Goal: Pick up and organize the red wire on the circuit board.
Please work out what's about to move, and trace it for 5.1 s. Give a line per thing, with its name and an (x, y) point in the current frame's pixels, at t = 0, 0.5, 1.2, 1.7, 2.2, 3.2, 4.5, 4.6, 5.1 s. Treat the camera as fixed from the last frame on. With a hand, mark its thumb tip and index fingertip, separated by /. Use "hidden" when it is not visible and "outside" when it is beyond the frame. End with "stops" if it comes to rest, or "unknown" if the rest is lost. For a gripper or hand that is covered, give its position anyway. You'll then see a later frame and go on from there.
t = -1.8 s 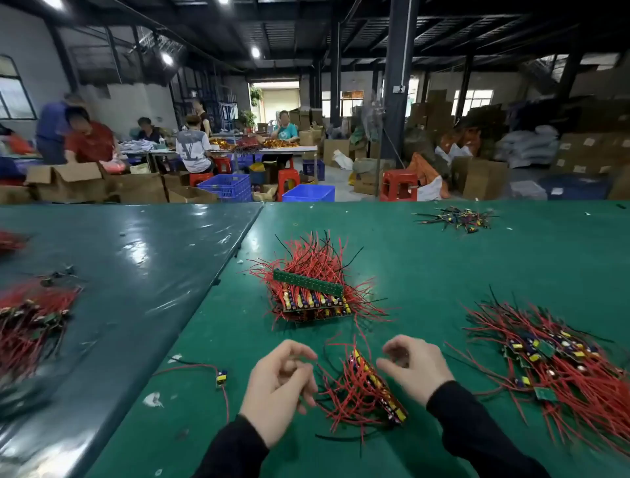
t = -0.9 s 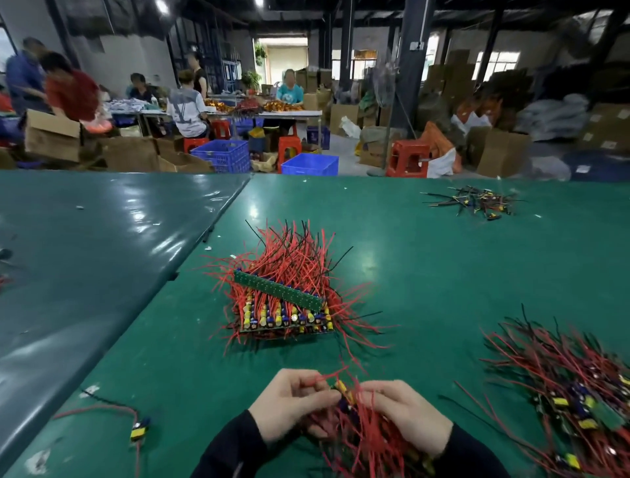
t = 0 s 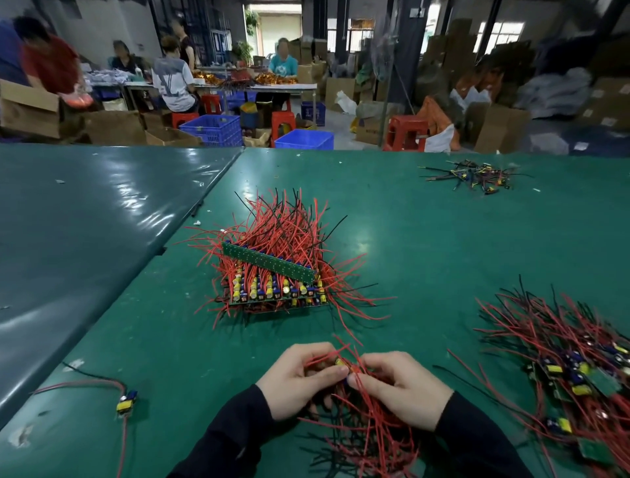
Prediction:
strip of circuit boards with red wires: (370, 412) (366, 413) (368, 417) (373, 422) (426, 390) (435, 371) stops
small circuit board with red and black wires: hidden hidden hidden (328, 387) (270, 321) (315, 352) (308, 372) (310, 375) (320, 372)
left hand: (349, 366)/(345, 380) (347, 366)/(342, 372) (344, 370)/(339, 387) (334, 376)/(337, 399) (267, 312)/(279, 325) (326, 358)/(333, 363) (308, 365)/(307, 353) (310, 366)/(308, 352) (315, 367)/(317, 358)
right hand: (343, 374)/(355, 386) (340, 379)/(353, 387) (339, 388)/(341, 399) (340, 398)/(327, 407) (392, 340)/(413, 368) (315, 361)/(305, 374) (303, 377)/(315, 393) (300, 381)/(316, 395) (305, 373)/(305, 382)

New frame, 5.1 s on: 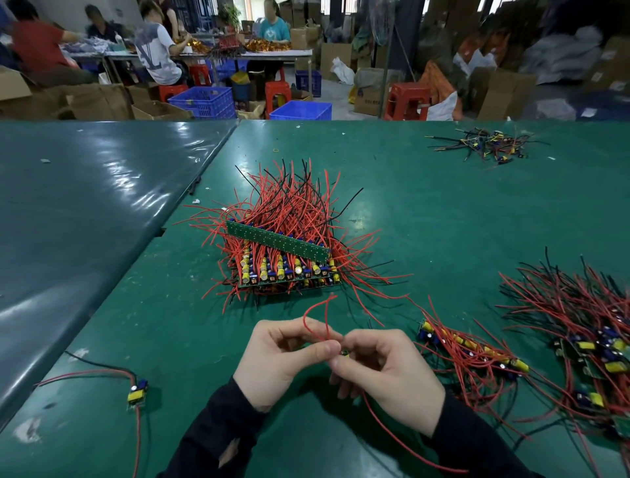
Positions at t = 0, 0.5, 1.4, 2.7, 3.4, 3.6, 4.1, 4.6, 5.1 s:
small circuit board with red and black wires: (344, 356) (347, 377) (346, 379) (355, 389) (349, 382) (348, 375) (359, 392) (352, 388) (365, 402)
left hand: (339, 351)/(340, 342) (338, 353)/(331, 328) (340, 359)/(344, 349) (316, 321)/(326, 309) (300, 316)/(315, 309) (306, 320)/(317, 307) (299, 306)/(304, 319) (305, 319)/(313, 325) (321, 329)/(342, 310)
right hand: (327, 357)/(329, 367) (331, 356)/(317, 375) (326, 375)/(325, 376) (322, 370)/(330, 387) (321, 365)/(328, 380) (321, 367)/(329, 383) (326, 376)/(334, 391) (313, 392)/(312, 384) (329, 363)/(328, 394)

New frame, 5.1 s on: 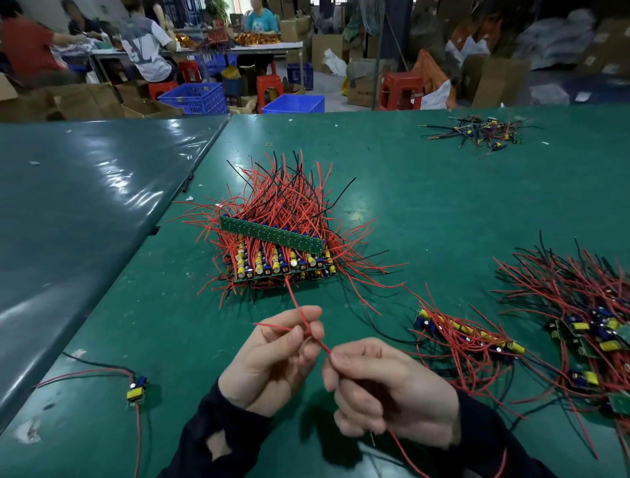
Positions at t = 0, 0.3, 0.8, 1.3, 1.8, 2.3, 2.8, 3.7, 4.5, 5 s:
small circuit board with red and black wires: (362, 389) (364, 391) (364, 392) (369, 399) (369, 402) (368, 406) (374, 408) (346, 366) (354, 360) (348, 374)
left hand: (316, 319)/(337, 300) (319, 314)/(325, 316) (328, 331)/(335, 325) (326, 328)/(342, 328) (320, 325)/(333, 317) (306, 313)/(314, 303) (309, 326)/(320, 316) (249, 285)/(256, 297) (340, 334)/(355, 323) (306, 313)/(313, 307)
right hand: (325, 353)/(325, 383) (313, 357)/(317, 387) (317, 351)/(317, 377) (317, 348)/(311, 378) (314, 365)/(307, 394) (305, 363)/(301, 394) (315, 351)/(309, 382) (310, 366)/(300, 370) (333, 328)/(328, 350) (315, 346)/(318, 371)

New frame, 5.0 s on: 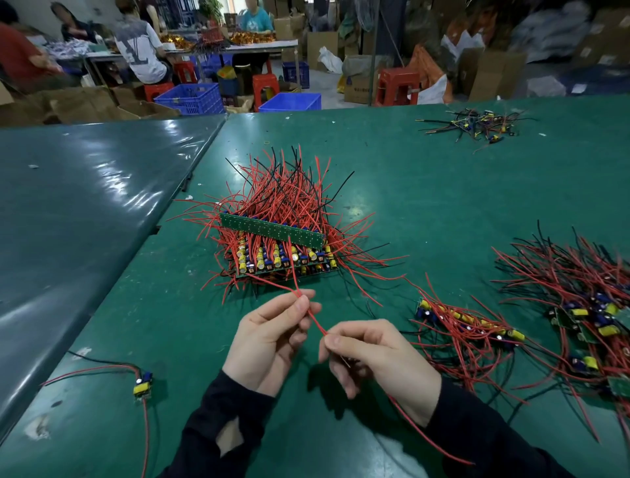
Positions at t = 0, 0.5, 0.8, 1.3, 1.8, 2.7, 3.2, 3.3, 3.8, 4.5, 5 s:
small circuit board with red and black wires: (351, 363) (348, 377) (347, 376) (344, 363) (355, 333) (356, 323) (357, 324) (358, 325) (360, 302) (368, 296) (374, 289)
left hand: (309, 305)/(316, 299) (293, 296)/(300, 291) (279, 290)/(282, 292) (242, 283)/(241, 283) (267, 278)/(244, 273) (359, 353)/(364, 357) (355, 341)/(358, 350) (352, 340)/(355, 350) (346, 331)/(354, 343) (350, 347)/(362, 352) (345, 339)/(365, 352)
right hand: (318, 337)/(322, 361) (312, 357)/(314, 379) (311, 359)/(308, 377) (318, 345)/(307, 363) (336, 313)/(323, 319) (343, 310)/(342, 305) (346, 308)/(346, 310) (347, 306)/(349, 313) (346, 321)/(334, 309) (351, 310)/(348, 313) (356, 305)/(350, 305)

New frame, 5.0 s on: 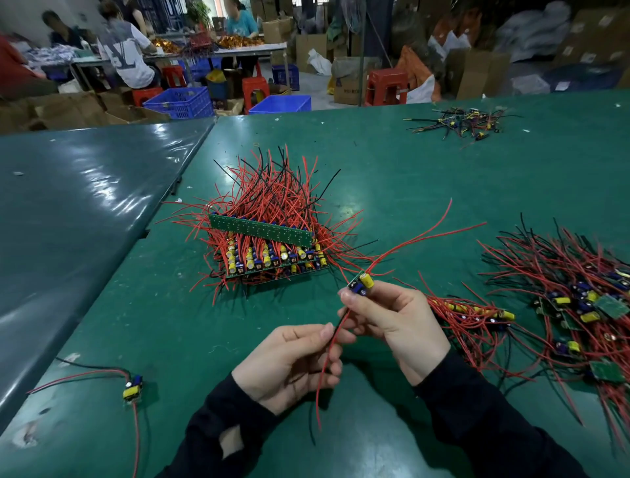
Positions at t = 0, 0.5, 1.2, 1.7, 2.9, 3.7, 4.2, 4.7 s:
small circuit board with red and black wires: (361, 284) (364, 284) (388, 266) (393, 259) (385, 266) (413, 256) (382, 288) (369, 307)
left hand: (334, 334)/(354, 346) (352, 347)/(353, 350) (371, 376)/(375, 372) (349, 354)/(381, 347) (369, 363)/(380, 357) (306, 309)/(321, 316) (317, 309)/(323, 279) (332, 309)/(352, 306)
right hand: (344, 300)/(338, 301) (345, 299)/(343, 303) (370, 275)/(367, 277) (373, 272)/(365, 272) (367, 279)/(363, 280) (393, 262)/(389, 263) (355, 293)/(352, 290) (334, 311)/(333, 310)

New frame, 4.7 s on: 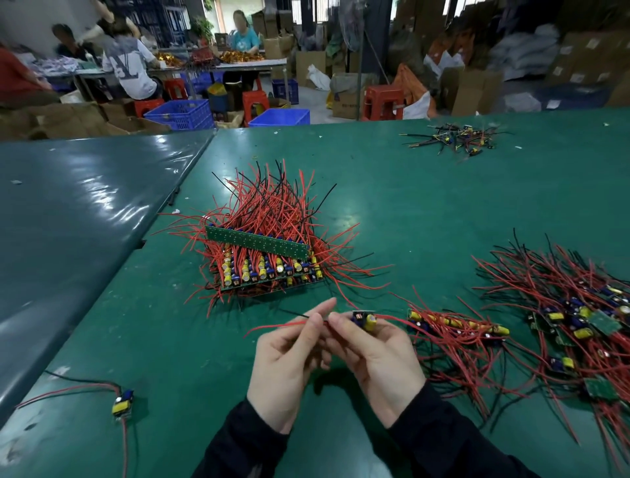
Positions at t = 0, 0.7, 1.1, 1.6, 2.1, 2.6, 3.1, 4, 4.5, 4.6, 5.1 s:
strip of circuit boards with red wires: (459, 329) (459, 329) (459, 329) (459, 329) (459, 329) (459, 329) (459, 329) (459, 329) (353, 325) (344, 327) (342, 352)
small circuit board with red and black wires: (363, 320) (324, 356) (328, 347) (336, 355) (333, 359) (319, 379) (344, 358) (470, 362) (525, 364) (536, 365) (536, 365)
left hand: (326, 323)/(347, 319) (294, 319)/(307, 333) (295, 315)/(310, 330) (320, 327)/(323, 334) (267, 301)/(290, 308) (255, 293)/(270, 291) (235, 284)/(266, 283) (276, 310)/(295, 314) (288, 302)/(306, 299) (300, 315)/(320, 317) (324, 319)/(330, 327)
right hand: (328, 325)/(327, 323) (321, 325)/(320, 316) (310, 349)/(311, 358) (320, 344)/(324, 365) (315, 349)/(322, 368) (310, 366)/(314, 383) (400, 377)/(398, 392) (472, 314)/(465, 284) (358, 327)/(360, 319) (348, 312)/(348, 317) (330, 348)/(338, 348)

